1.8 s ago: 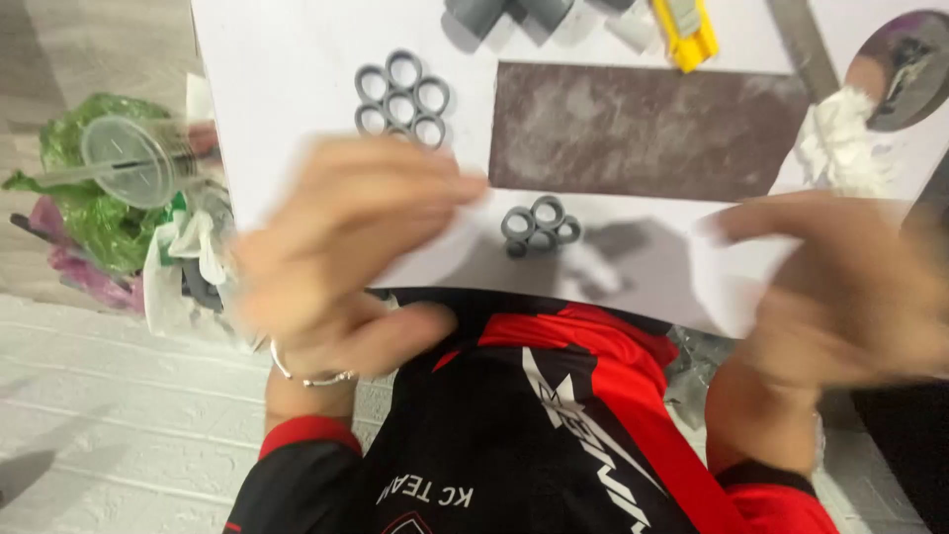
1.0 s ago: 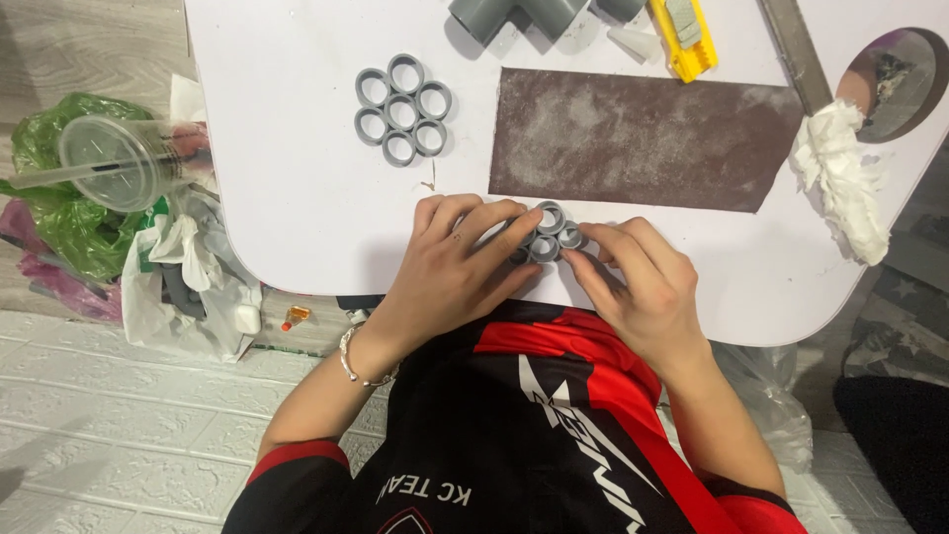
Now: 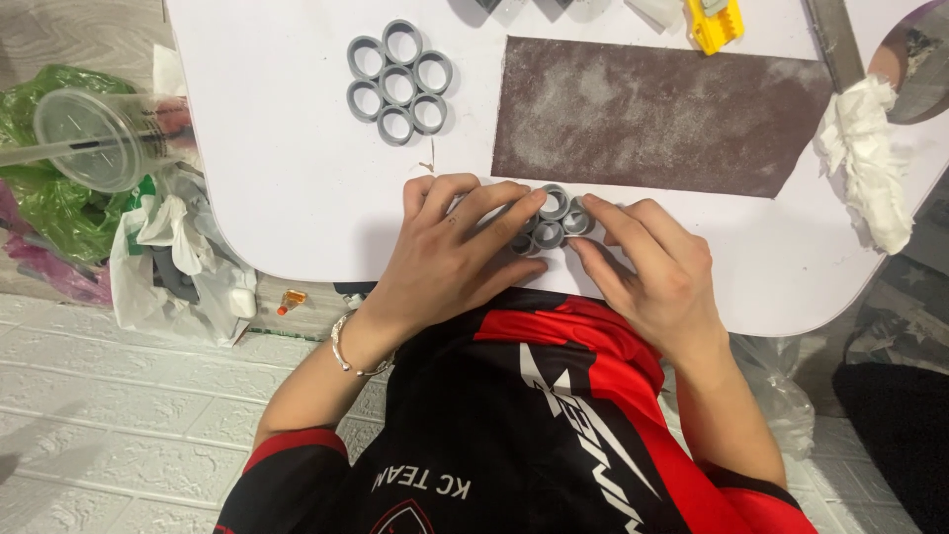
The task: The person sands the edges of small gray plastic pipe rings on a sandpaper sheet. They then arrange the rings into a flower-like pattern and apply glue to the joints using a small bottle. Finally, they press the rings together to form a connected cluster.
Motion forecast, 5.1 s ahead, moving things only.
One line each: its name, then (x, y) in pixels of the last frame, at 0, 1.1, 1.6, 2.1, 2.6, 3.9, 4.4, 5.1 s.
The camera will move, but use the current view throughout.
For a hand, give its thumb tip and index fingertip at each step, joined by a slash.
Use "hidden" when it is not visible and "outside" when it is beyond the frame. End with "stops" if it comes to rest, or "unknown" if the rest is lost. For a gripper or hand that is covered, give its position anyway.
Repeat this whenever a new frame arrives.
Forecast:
small gray plastic pipe ring: (577, 221) (568, 225) (607, 160) (634, 75) (623, 53) (558, 28) (564, 31) (545, 5)
left hand: (541, 262)/(545, 193) (512, 222)/(512, 157) (512, 160)/(526, 112) (552, 147)/(570, 82) (552, 139)/(568, 78) (550, 145)/(561, 65) (548, 142)/(562, 74) (555, 132)/(560, 57)
right hand: (578, 234)/(581, 202) (580, 231)/(577, 207) (606, 170)/(615, 148) (620, 113)/(637, 83) (623, 113)/(630, 79) (590, 77)/(594, 51) (602, 82)/(600, 59) (575, 71)/(587, 51)

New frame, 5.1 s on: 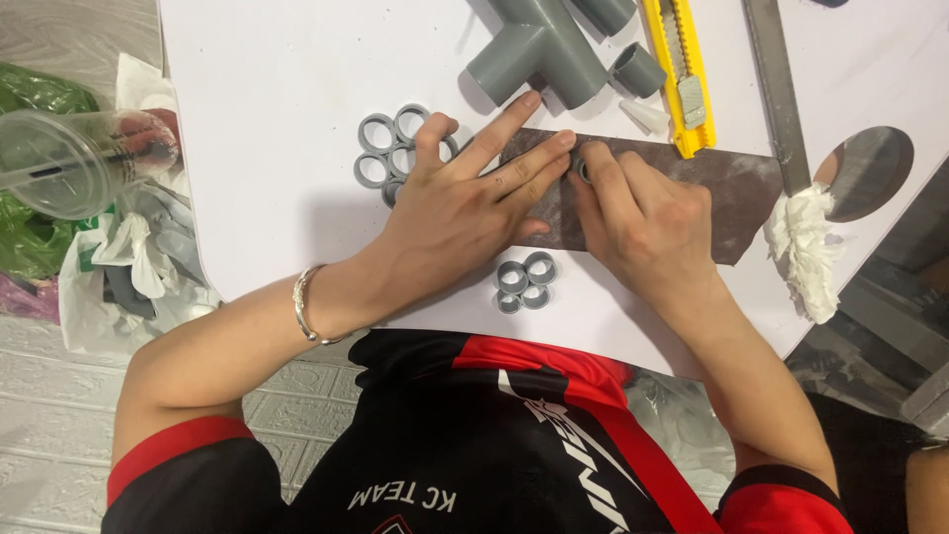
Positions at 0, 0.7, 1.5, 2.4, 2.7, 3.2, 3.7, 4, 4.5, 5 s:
small gray plastic pipe ring: (583, 169) (582, 177) (637, 194) (571, 299) (574, 297) (577, 299) (574, 297) (573, 297) (574, 298) (601, 286)
left hand: (560, 223)/(567, 152) (547, 198)/(570, 154) (563, 234)/(578, 167) (531, 316)/(540, 268) (537, 318)/(544, 271) (543, 332)/(545, 269) (542, 328)/(546, 274) (543, 327)/(547, 274) (542, 335)/(541, 272) (536, 325)/(535, 261)
right hand: (579, 165)/(591, 148) (586, 172)/(587, 160) (641, 193)/(650, 174) (560, 304)/(574, 278) (578, 304)/(588, 286) (578, 306)/(592, 282) (570, 303)/(586, 281) (570, 303)/(583, 283) (566, 304)/(580, 282) (593, 288)/(606, 275)

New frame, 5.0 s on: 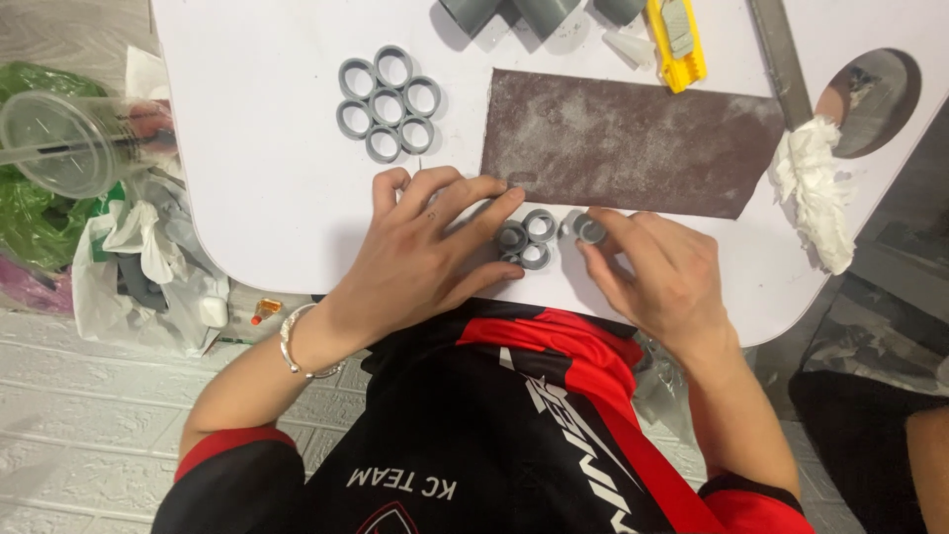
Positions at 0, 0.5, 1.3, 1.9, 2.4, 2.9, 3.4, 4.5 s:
small gray plastic pipe ring: (590, 230) (626, 158) (646, 142) (622, 122) (602, 118) (598, 117) (620, 125) (591, 111)
left hand: (523, 268)/(516, 196) (558, 182)/(580, 127) (556, 171)/(579, 100) (558, 181)/(574, 99) (557, 183)/(573, 98) (564, 184)/(569, 98) (560, 193)/(570, 101) (564, 186)/(569, 96)
right hand: (583, 233)/(594, 216) (625, 169)/(633, 140) (643, 151)/(647, 124) (623, 122)/(623, 104) (603, 116)/(604, 99) (597, 116)/(600, 96) (619, 127)/(621, 110) (593, 118)/(599, 99)

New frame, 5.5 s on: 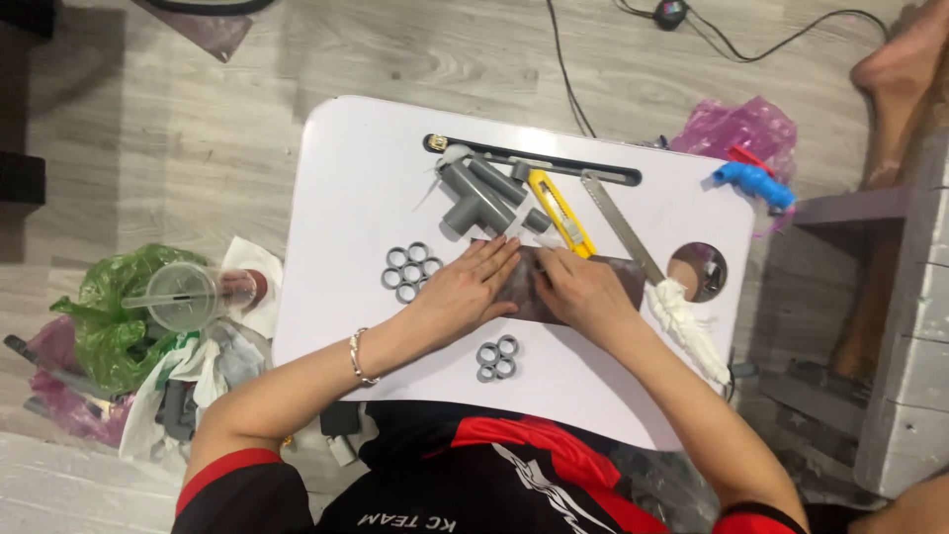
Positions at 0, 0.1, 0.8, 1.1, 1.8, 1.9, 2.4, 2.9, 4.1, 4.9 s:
small gray plastic pipe ring: (538, 266) (540, 265) (529, 260) (528, 258) (531, 271) (531, 260) (533, 260) (532, 261) (524, 292) (525, 291)
right hand: (539, 275)/(540, 257) (541, 278)/(541, 256) (532, 272)/(529, 250) (529, 268)/(526, 248) (531, 282)/(530, 263) (527, 268)/(528, 249) (528, 269)/(530, 249) (527, 270)/(529, 249) (525, 301)/(525, 285) (525, 297)/(524, 282)

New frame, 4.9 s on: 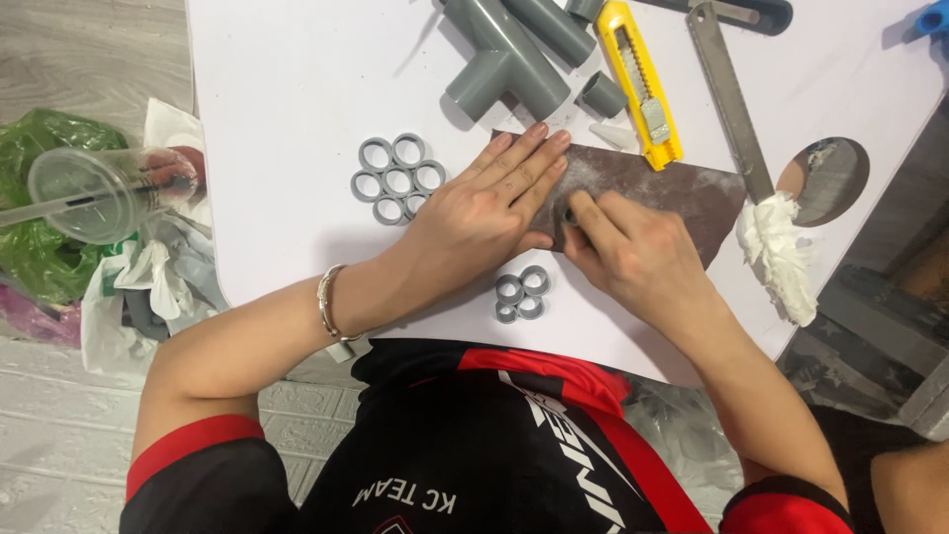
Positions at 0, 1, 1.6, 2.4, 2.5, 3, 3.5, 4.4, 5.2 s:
small gray plastic pipe ring: (571, 215) (575, 228) (625, 221) (565, 290) stops
left hand: (544, 242)/(563, 158) (564, 248)/(566, 158) (558, 251)/(572, 167) (536, 316)/(547, 272) (537, 316)/(546, 271) (534, 322)/(541, 272) stops
right hand: (569, 225)/(571, 202) (576, 228)/(579, 217) (624, 228)/(625, 204) (566, 302)/(564, 280) stops

